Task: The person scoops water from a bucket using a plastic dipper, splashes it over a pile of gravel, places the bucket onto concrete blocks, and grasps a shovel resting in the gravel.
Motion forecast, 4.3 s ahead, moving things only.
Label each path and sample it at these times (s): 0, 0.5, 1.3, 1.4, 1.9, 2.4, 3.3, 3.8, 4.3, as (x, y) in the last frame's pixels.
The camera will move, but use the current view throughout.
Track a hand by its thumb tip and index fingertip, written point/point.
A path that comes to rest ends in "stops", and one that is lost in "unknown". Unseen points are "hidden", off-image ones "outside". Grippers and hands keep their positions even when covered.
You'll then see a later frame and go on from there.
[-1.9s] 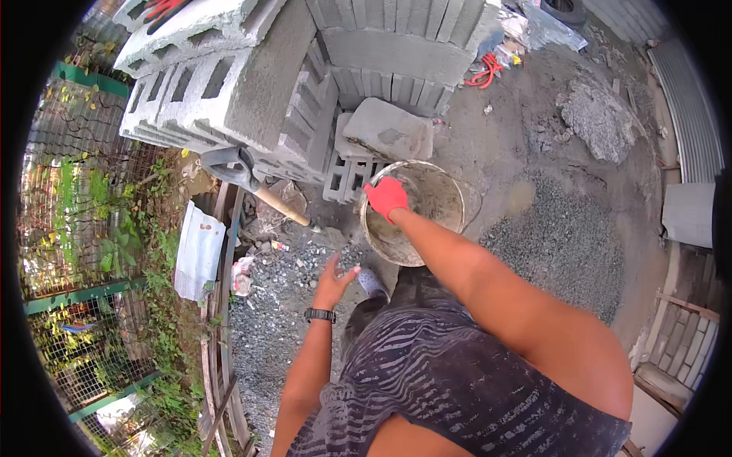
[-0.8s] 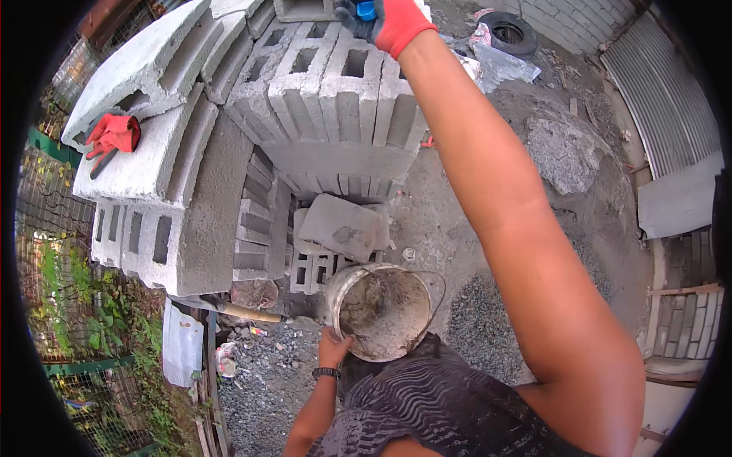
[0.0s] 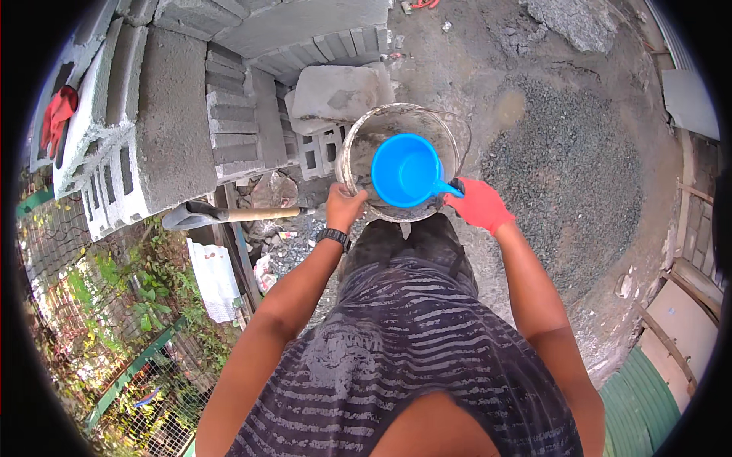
cement-stained white bucket: (399, 160) (416, 159) (433, 183) (432, 187) (405, 146) (358, 68) (330, 62) (313, 65) (355, 63)
blue plastic dipper: (408, 171) (395, 145) (401, 195) (407, 186) (536, 149) (565, 247) (583, 239) (619, 262) (492, 286)
left hand: (364, 191)/(347, 190) (394, 188)/(370, 188) (397, 199)/(372, 194) (392, 206)/(368, 200) (342, 145)/(316, 139) (289, 53)/(273, 60) (256, 28)/(262, 37) (246, 30)/(254, 39) (347, 17)/(320, 29)
right hand: (447, 201)/(457, 195) (423, 177)/(415, 163) (428, 194)/(435, 195) (439, 186)/(444, 185) (583, 195)/(574, 197) (553, 287)/(546, 289) (579, 249)/(573, 249) (601, 279)/(595, 276) (493, 285)/(489, 281)

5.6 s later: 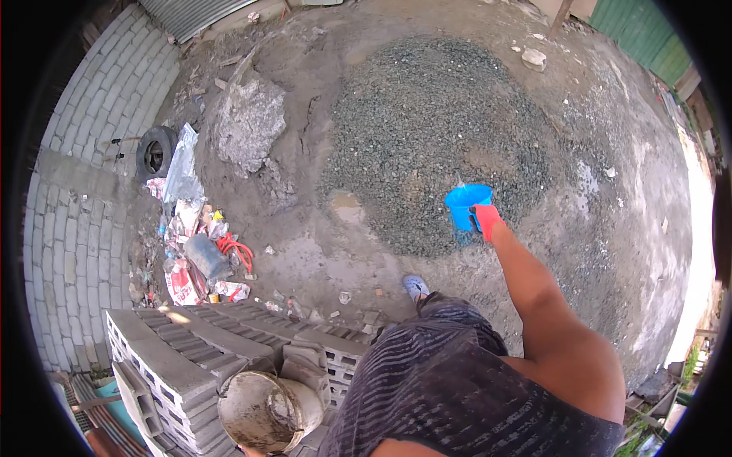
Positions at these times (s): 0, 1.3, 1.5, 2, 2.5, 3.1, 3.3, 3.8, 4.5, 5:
cement-stained white bucket: (268, 411) (266, 405) (269, 405) (267, 405) (272, 411) (275, 430) (276, 431) (280, 422) (288, 402) (281, 396)
blue plastic dipper: (468, 206) (537, 183) (580, 76) (481, 151) (260, 364) (283, 394) (291, 389) (279, 417) (500, 301) (537, 371)
left hand: (243, 414)/(245, 419) (234, 410)/(233, 417) (237, 415)/(236, 422) (240, 433)/(240, 440) (258, 447)/(260, 443) (271, 436)/(260, 438) (276, 437)/(264, 439) (271, 440)/(263, 438) (259, 436)/(255, 434) (248, 425)/(247, 425)
right hand: (471, 208)/(471, 211) (513, 195)/(515, 198) (551, 95)/(565, 95) (467, 190)/(479, 179) (309, 361)/(302, 352) (297, 389)/(297, 386) (314, 394)/(311, 388) (300, 406)/(305, 401) (511, 342)/(509, 334) (532, 373)/(529, 374)

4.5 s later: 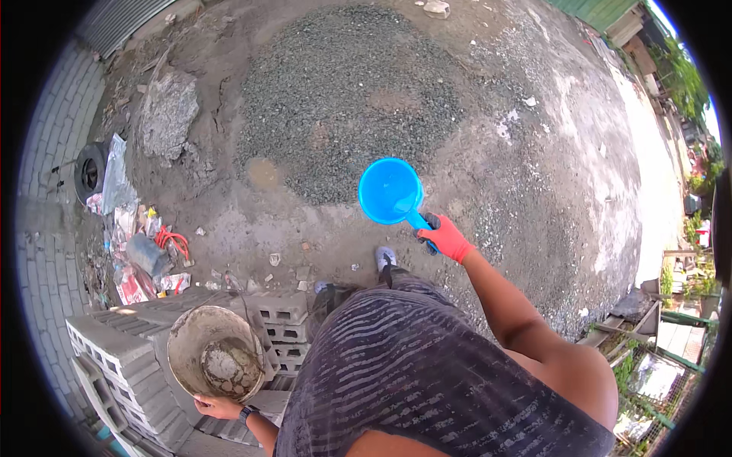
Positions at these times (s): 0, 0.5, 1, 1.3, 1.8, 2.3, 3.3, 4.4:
cement-stained white bucket: (217, 354) (212, 350) (215, 351) (215, 352) (211, 354) (213, 354) (215, 363) (219, 374)
blue plastic dipper: (391, 192) (479, 286) (503, 116) (505, 125) (456, 224) (418, 130) (386, 111) (338, 78)
left hand: (195, 395)/(196, 398) (184, 385)/(188, 390) (190, 391)/(193, 395) (191, 391)/(193, 395) (192, 395)/(196, 399) (192, 392)/(196, 398) (202, 404)/(201, 406) (210, 410)/(212, 411)
right hand: (417, 233)/(415, 228) (475, 289)/(472, 291) (507, 135)/(505, 137) (511, 155)/(508, 156) (451, 236)/(450, 241) (439, 159)/(436, 161) (398, 138)/(397, 138) (349, 124)/(356, 107)

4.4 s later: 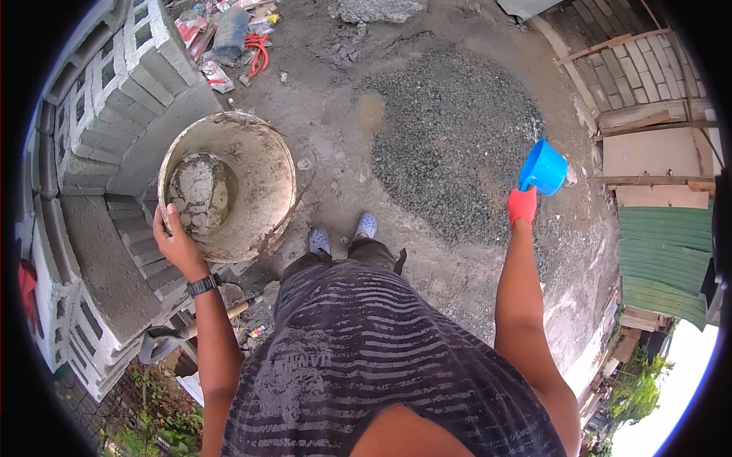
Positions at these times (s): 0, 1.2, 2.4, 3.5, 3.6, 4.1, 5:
cement-stained white bucket: (226, 187) (287, 164) (338, 152) (288, 161) (281, 162) (215, 200) (197, 209)
blue plastic dipper: (544, 168) (364, 183) (361, 181) (357, 178) (360, 177) (459, 232) (537, 163)
left hand: (171, 204)/(163, 204) (281, 161)/(241, 166) (353, 161)/(326, 153) (255, 160)/(230, 168) (241, 162)/(219, 171) (155, 198)/(149, 182) (136, 225)/(141, 223)
right hand: (517, 190)/(527, 187) (373, 213)/(372, 212) (371, 203)/(367, 201) (379, 210)/(375, 209) (384, 211)/(379, 210) (464, 274)/(458, 270) (540, 199)/(536, 198)

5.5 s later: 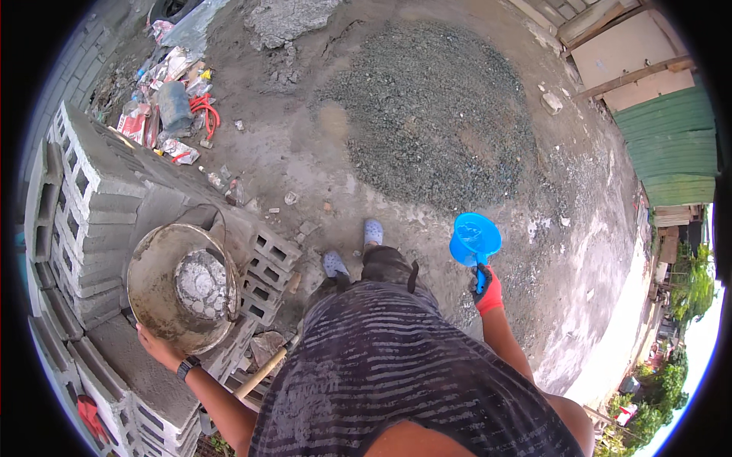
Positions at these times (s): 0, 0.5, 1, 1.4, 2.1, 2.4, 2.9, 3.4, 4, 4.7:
cement-stained white bucket: (183, 288) (186, 288) (202, 286) (204, 282) (203, 276) (199, 273) (204, 268) stops
blue plastic dipper: (475, 240) (484, 261) (549, 243) (502, 287) (536, 227) (496, 287) (510, 269) (526, 261) (499, 270) (478, 292)
left hand: (138, 325)/(142, 320) (142, 315)/(141, 317) (160, 326)/(153, 327) (160, 317)/(151, 319) (153, 298)/(145, 300) (150, 296)/(143, 298) (153, 290)/(145, 292) stops
right hand: (483, 265)/(482, 266) (487, 272)/(485, 272) (542, 271)/(539, 268) (499, 298)/(495, 298) (532, 259)/(527, 256) (491, 303)/(487, 303) (509, 277)/(504, 277) (519, 281)/(514, 278) (502, 272)/(499, 273) (479, 303)/(474, 304)

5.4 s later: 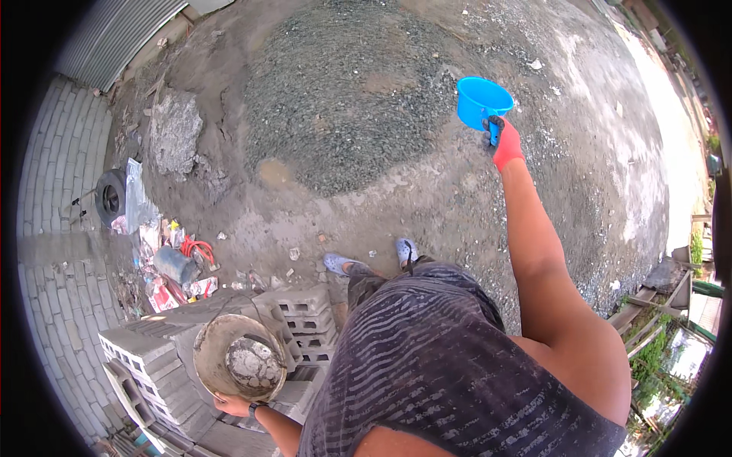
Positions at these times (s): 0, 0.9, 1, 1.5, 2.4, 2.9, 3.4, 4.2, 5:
cement-stained white bucket: (240, 360) (240, 355) (244, 346) (244, 363) (233, 363) (233, 370) (232, 372) (241, 395) (234, 383)
blue plastic dipper: (484, 104) (474, 234) (489, 164) (513, 143) (397, 188) (386, 207) (341, 193) (131, 388) (151, 400)
left hand: (215, 393)/(215, 396) (212, 386)/(211, 390) (214, 384)/(212, 387) (215, 393)/(213, 395) (216, 388)/(212, 389) (224, 401)/(220, 402) (236, 409)/(226, 411) (258, 409)/(260, 426) (260, 396)/(264, 405)
right hand: (493, 120)/(491, 122) (468, 224)/(465, 226) (472, 158)/(469, 162) (499, 163)/(502, 164) (407, 199)/(409, 201) (394, 212)/(400, 216) (364, 200)/(367, 203) (127, 372)/(133, 372) (128, 354)/(134, 342)

